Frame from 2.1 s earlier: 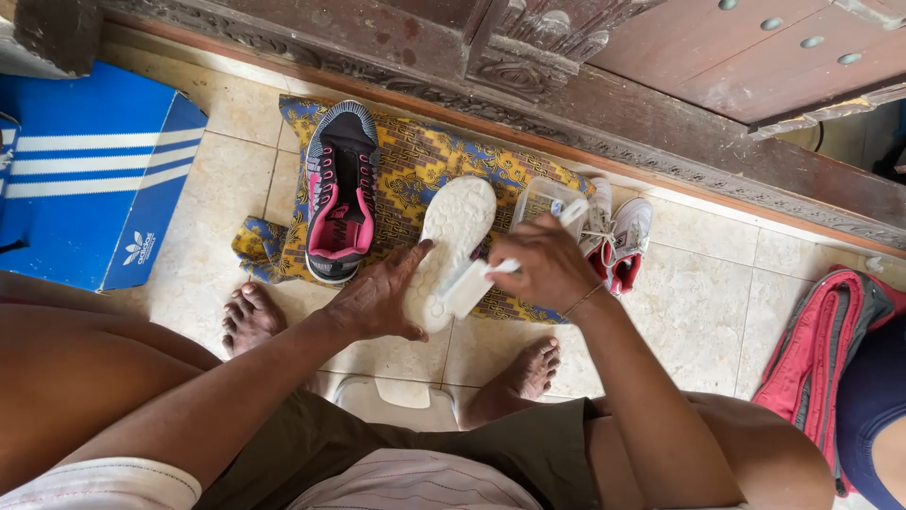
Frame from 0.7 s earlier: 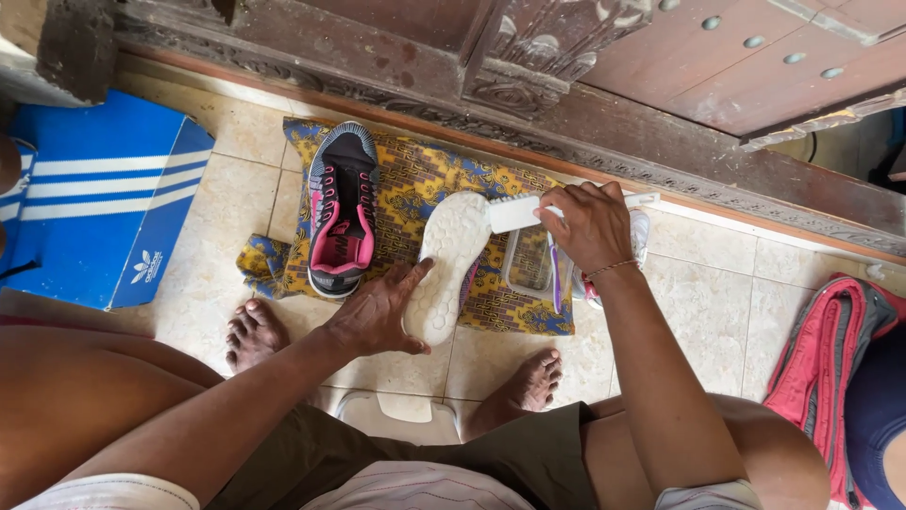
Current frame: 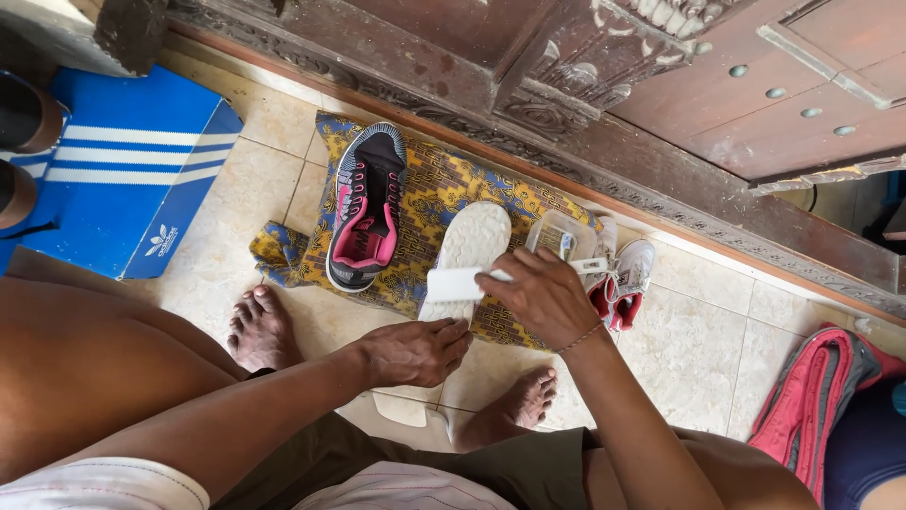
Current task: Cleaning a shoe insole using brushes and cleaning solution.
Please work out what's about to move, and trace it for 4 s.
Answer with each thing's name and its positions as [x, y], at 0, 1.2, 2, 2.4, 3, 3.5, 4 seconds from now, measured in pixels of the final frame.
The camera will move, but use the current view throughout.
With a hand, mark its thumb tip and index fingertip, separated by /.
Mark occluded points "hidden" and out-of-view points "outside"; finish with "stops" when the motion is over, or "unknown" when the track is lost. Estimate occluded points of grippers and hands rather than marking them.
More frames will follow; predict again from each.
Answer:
white scrub brush: [488, 280] [483, 272] [483, 277] [484, 270] [516, 224] [530, 221] [511, 233]
right hand: [496, 284]/[488, 289] [488, 275]/[485, 275] [487, 278]/[485, 281] [490, 275]/[488, 276] [528, 230]/[516, 223] [544, 226]/[530, 217] [522, 238]/[509, 233]

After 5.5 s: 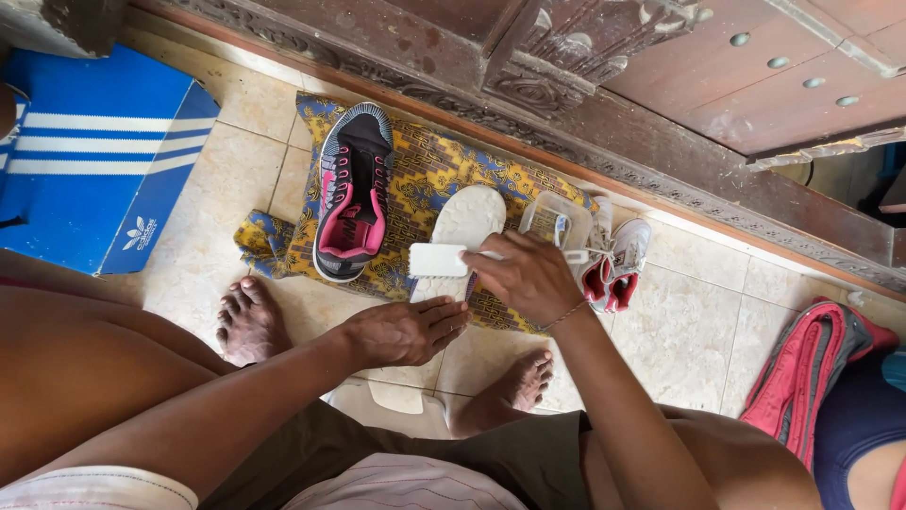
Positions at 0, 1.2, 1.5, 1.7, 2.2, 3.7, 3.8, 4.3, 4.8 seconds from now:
white scrub brush: [471, 259] [463, 287] [500, 266] [480, 279] [500, 275] [491, 268] [501, 272] [513, 247] [497, 245]
left hand: [433, 331]/[458, 325] [431, 339]/[436, 343] [433, 343]/[438, 343] [432, 339]/[437, 341] [433, 341]/[439, 342] [428, 341]/[441, 342] [431, 343]/[444, 342] [438, 336]/[453, 329] [437, 335]/[446, 330]
right hand: [483, 268]/[468, 267] [478, 287]/[465, 294] [517, 266]/[501, 272] [502, 277]/[483, 284] [504, 281]/[495, 281] [490, 271]/[483, 272] [505, 279]/[503, 281] [512, 253]/[507, 254] [506, 253]/[498, 253]

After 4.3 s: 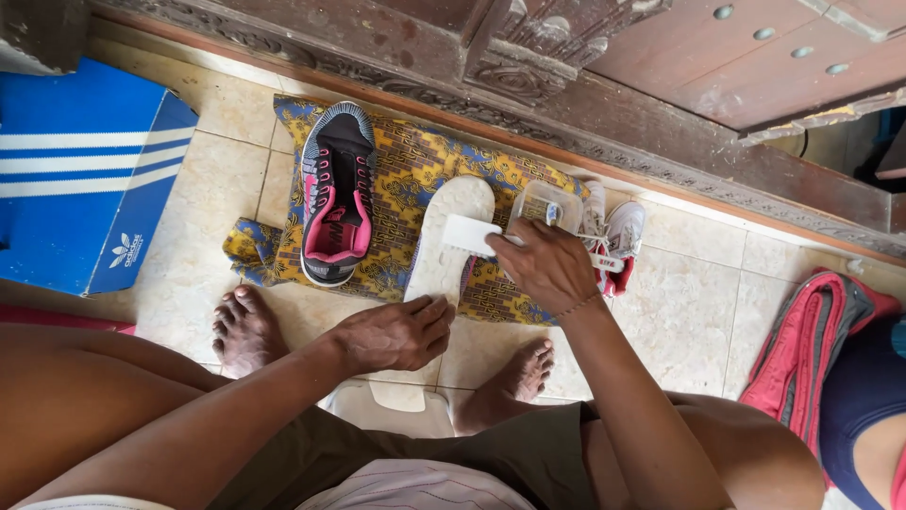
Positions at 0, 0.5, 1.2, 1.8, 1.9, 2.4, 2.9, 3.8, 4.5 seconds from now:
white scrub brush: [503, 241] [486, 240] [485, 229] [516, 224] [496, 217] [491, 234] [528, 218] [503, 221] [495, 205]
right hand: [502, 247]/[497, 248] [496, 248]/[488, 248] [491, 235]/[481, 233] [523, 229]/[510, 228] [505, 223]/[494, 224] [505, 235]/[491, 241] [539, 221]/[524, 221] [512, 232]/[494, 221] [504, 215]/[487, 207]

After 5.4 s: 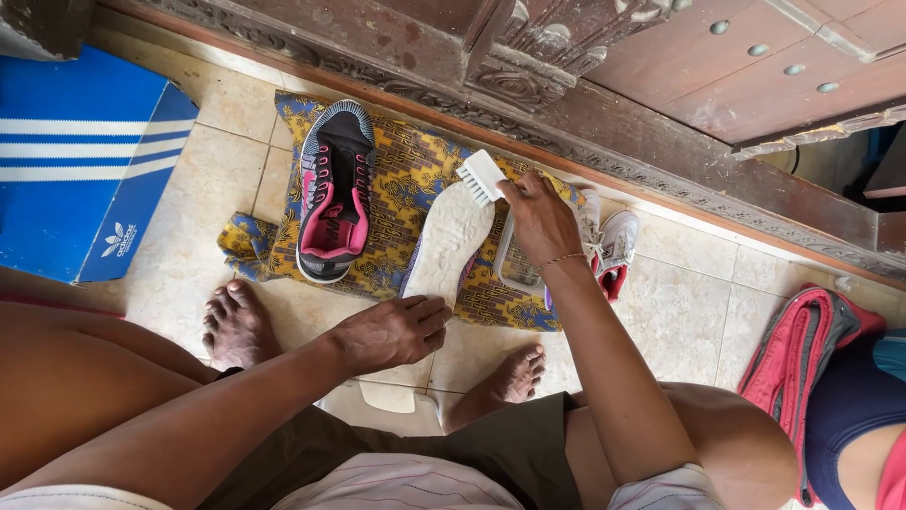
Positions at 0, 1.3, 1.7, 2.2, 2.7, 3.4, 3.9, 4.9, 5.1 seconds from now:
white scrub brush: [505, 194] [526, 233] [517, 251] [504, 269] [528, 223] [500, 245] [513, 223] [509, 229] [497, 238]
right hand: [516, 206]/[502, 193] [531, 242]/[523, 232] [527, 259]/[518, 259] [514, 276]/[500, 274] [535, 234]/[520, 226] [509, 248]/[498, 249] [518, 231]/[510, 230] [518, 232]/[506, 236] [505, 247]/[499, 258]

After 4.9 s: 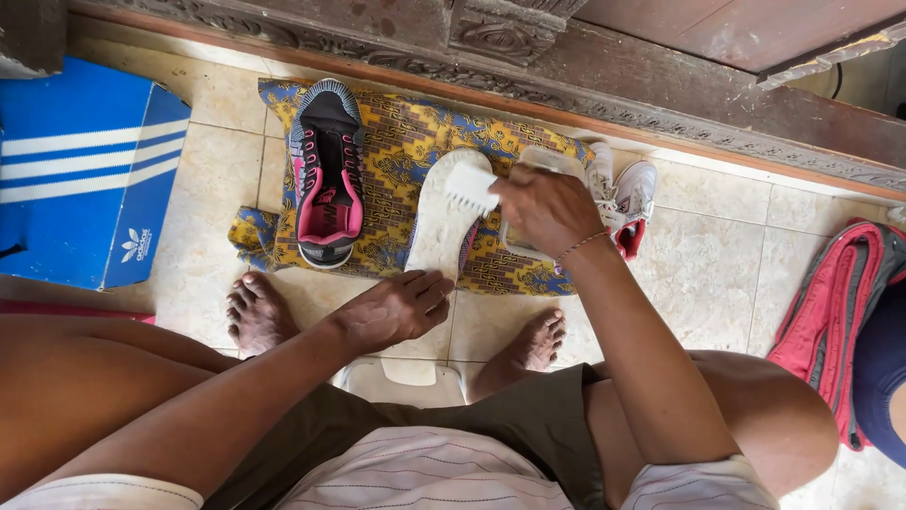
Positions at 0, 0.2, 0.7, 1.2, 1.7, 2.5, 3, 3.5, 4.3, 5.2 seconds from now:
white scrub brush: [503, 194] [490, 205] [503, 174] [496, 171] [502, 160] [484, 174] [519, 171] [518, 197] [497, 240] [492, 229]
right hand: [511, 196]/[500, 202] [499, 213]/[495, 225] [518, 179]/[501, 179] [507, 175]/[489, 171] [511, 168]/[495, 165] [503, 181]/[473, 177] [528, 177]/[513, 167] [529, 208]/[515, 198] [508, 247]/[490, 242] [497, 234]/[483, 236]

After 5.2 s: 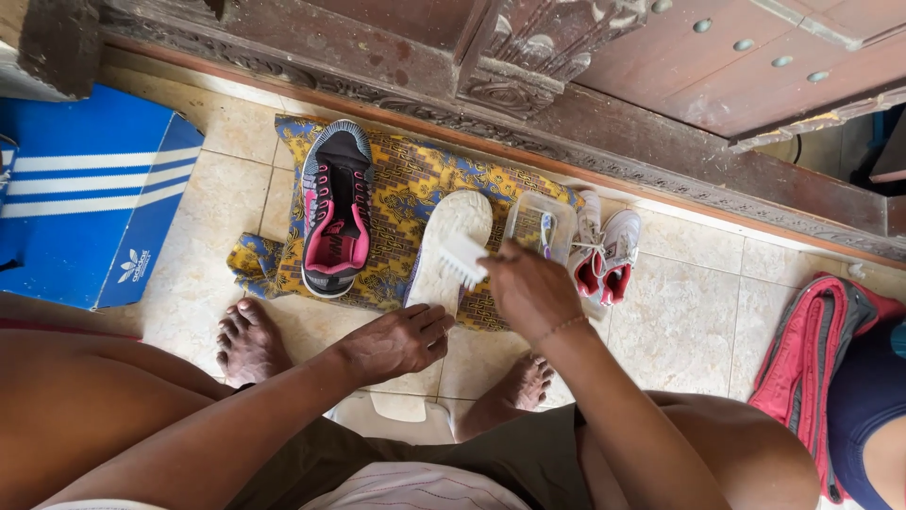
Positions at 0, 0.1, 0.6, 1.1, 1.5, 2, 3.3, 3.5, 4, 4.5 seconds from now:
white scrub brush: [493, 268] [489, 272] [487, 280] [488, 273] [481, 280] [495, 273] [507, 240] [498, 265] [490, 261] [514, 234]
right hand: [497, 272]/[483, 274] [497, 279]/[483, 276] [494, 285]/[476, 283] [494, 277]/[476, 272] [492, 286]/[474, 280] [506, 285]/[491, 270] [521, 257]/[505, 239] [514, 282]/[493, 262] [506, 270]/[485, 254] [524, 257]/[508, 235]

